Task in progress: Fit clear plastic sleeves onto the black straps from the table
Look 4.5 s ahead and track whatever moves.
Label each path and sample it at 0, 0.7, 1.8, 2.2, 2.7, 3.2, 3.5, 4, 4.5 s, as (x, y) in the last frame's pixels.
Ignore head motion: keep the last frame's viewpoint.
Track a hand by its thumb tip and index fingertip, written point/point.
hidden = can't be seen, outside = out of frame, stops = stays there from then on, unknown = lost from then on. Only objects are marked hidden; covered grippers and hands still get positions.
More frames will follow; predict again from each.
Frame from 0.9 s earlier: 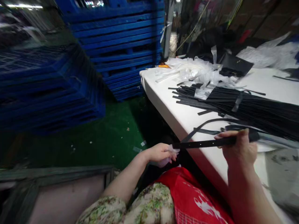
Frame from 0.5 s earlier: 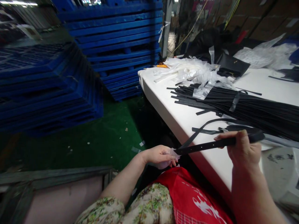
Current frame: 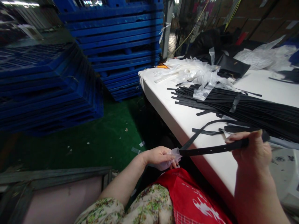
pair of black straps: (216, 149) (209, 142) (212, 132) (212, 126) (212, 125) (207, 129) (203, 135) (194, 141) (197, 139)
pair of clear plastic sleeves: (174, 156) (176, 154) (177, 152) (179, 152) (180, 148) (179, 148) (179, 151) (178, 153) (183, 149)
left hand: (176, 157)/(177, 168) (180, 162)/(179, 164) (184, 149)/(182, 158) (187, 143)/(183, 153) (187, 139)/(183, 149) (183, 143)/(178, 152) (185, 144)/(182, 153) (184, 145)/(182, 155) (187, 143)/(188, 152)
right hand: (258, 132)/(235, 139) (223, 127)/(211, 134) (193, 129)/(190, 133) (190, 124)/(185, 130) (192, 122)/(185, 128) (194, 122)/(191, 128) (205, 119)/(204, 123) (209, 121)/(202, 124) (215, 116)/(204, 120)

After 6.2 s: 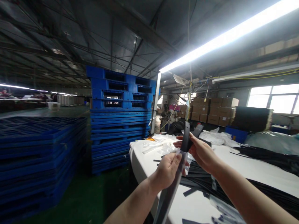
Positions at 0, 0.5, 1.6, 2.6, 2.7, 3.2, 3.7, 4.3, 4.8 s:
pair of black straps: (185, 143) (181, 140) (177, 161) hidden hidden hidden hidden hidden hidden
right hand: (189, 132)/(180, 137) (183, 136)/(175, 141) outside unknown

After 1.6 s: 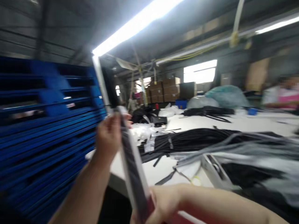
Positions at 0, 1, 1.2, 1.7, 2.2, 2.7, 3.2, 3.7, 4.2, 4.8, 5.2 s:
pair of black straps: (128, 149) (275, 143) outside hidden hidden hidden hidden hidden hidden hidden hidden
pair of clear plastic sleeves: (135, 169) outside outside outside outside hidden hidden hidden hidden hidden hidden
clear plastic sleeve: hidden hidden hidden hidden hidden hidden hidden (182, 168) (185, 164) (162, 192) (103, 221)

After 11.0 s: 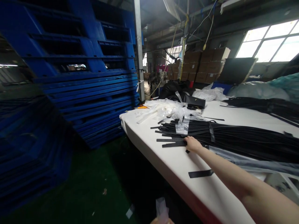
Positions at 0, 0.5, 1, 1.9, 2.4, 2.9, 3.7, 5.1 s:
clear plastic sleeve: hidden hidden outside outside outside (168, 222) hidden hidden
pair of black straps: (183, 144) (185, 146) (210, 165) (219, 190) (215, 199) (216, 195) (221, 202) (214, 192)
right hand: (188, 145)/(185, 142) (189, 145)/(187, 144) (181, 171)/(181, 171) (202, 201)/(195, 206) (206, 191)/(202, 195) (204, 201)/(201, 200) (215, 211)/(206, 201) (210, 208)/(210, 213)

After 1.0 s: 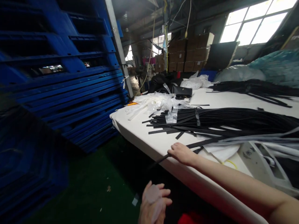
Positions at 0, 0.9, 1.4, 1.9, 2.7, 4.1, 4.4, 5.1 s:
clear plastic sleeve: (153, 199) (176, 202) (163, 210) (158, 196) hidden hidden (183, 197) (186, 202)
clear plastic sleeve: (156, 203) (177, 200) (169, 216) (161, 198) hidden hidden (182, 204) (186, 209)
pair of black straps: (194, 146) (198, 163) (193, 171) (196, 168) (199, 172) (195, 166) (207, 167) (213, 174)
left hand: (166, 206)/(171, 204) (185, 211)/outside (169, 201)/(179, 214) (168, 204)/(174, 213) unknown
right hand: (170, 156)/(171, 156) (185, 174)/(181, 180) (189, 167)/(186, 171) (186, 174)/(185, 175) (193, 179)/(188, 174) (192, 179)/(194, 183) (201, 179)/(196, 186) (207, 181)/(200, 187)

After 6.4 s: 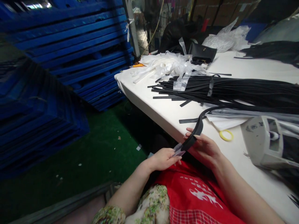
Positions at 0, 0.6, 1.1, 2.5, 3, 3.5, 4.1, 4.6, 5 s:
clear plastic sleeve: (178, 150) (177, 150) (167, 146) (159, 143) (160, 143) (161, 143) (162, 143) (160, 146) (161, 148)
clear plastic sleeve: (179, 152) (179, 152) (168, 148) (160, 145) (161, 144) (162, 144) (163, 144) (161, 147) (162, 149)
pair of black straps: (198, 129) (205, 124) (212, 119) (182, 112) (183, 112) (182, 114) (171, 119) (186, 114) (192, 115)
left hand: (181, 158)/(180, 165) (182, 152)/(181, 163) (171, 147)/(168, 158) (162, 145)/(162, 156) (164, 145)/(163, 156) (164, 147)/(165, 158) (165, 145)/(168, 156) (164, 143)/(167, 153) (163, 147)/(164, 158)
right hand: (194, 136)/(188, 130) (201, 118)/(198, 123) (209, 106)/(208, 110) unknown

